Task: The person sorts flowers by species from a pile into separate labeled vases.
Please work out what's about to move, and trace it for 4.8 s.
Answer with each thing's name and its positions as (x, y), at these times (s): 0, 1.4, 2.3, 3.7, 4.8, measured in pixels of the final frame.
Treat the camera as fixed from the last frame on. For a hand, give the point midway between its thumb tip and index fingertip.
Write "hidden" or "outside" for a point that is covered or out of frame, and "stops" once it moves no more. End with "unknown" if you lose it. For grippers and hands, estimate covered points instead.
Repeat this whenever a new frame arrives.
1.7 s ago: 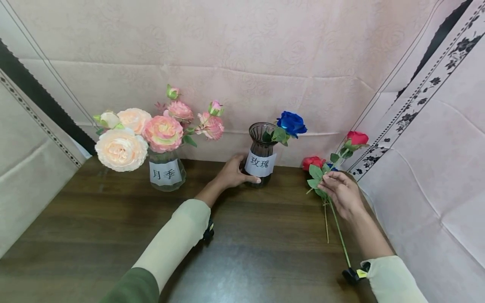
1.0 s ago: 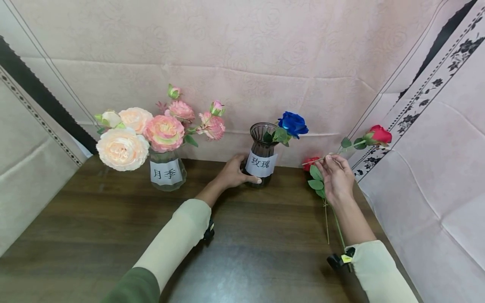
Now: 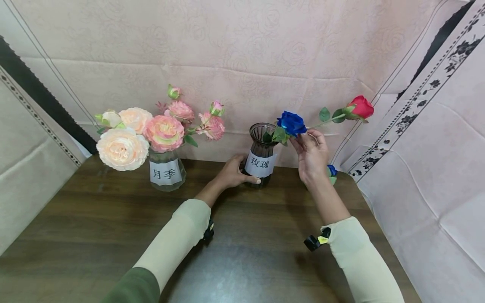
small red rose: (360, 108) (341, 101) (322, 102) (325, 124) (306, 124)
right hand: (303, 131) (290, 132) (281, 136) (292, 134) (296, 153)

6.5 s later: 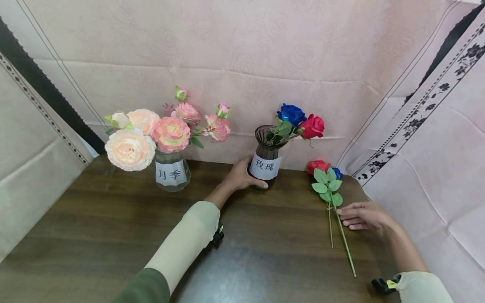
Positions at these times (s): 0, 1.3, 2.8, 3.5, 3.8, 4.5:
large long-stemmed red rose: (318, 167) (323, 160) (365, 151) (392, 161) (398, 161) (412, 142)
right hand: (336, 213) (326, 217) (309, 179) (318, 161) (324, 152) (318, 134)

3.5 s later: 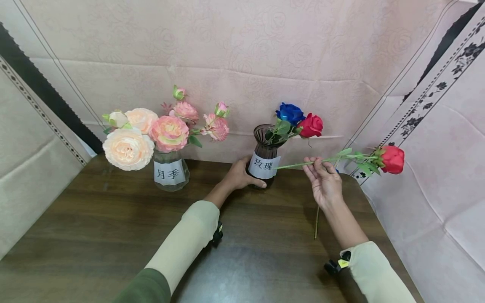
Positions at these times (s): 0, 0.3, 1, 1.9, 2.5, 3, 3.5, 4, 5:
large long-stemmed red rose: (390, 160) (396, 159) (410, 140) (364, 99) (358, 98) (352, 102) stops
right hand: (316, 160) (323, 151) (317, 133) (285, 136) (291, 136) (290, 148) (306, 167) (322, 182) (314, 213)

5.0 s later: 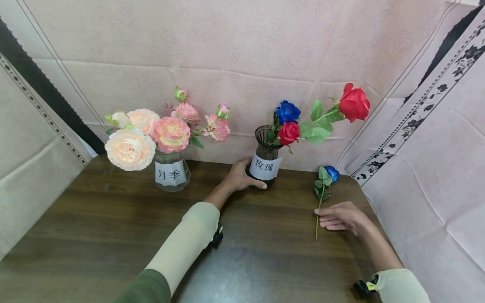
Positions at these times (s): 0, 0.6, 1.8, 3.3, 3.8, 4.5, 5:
blue rose with thin stem: (330, 174) (337, 176) (353, 165) (389, 145) (383, 139) (379, 122) (364, 119)
right hand: (314, 214) (314, 213) (314, 194) (323, 154) (319, 143) (307, 137) (292, 139)

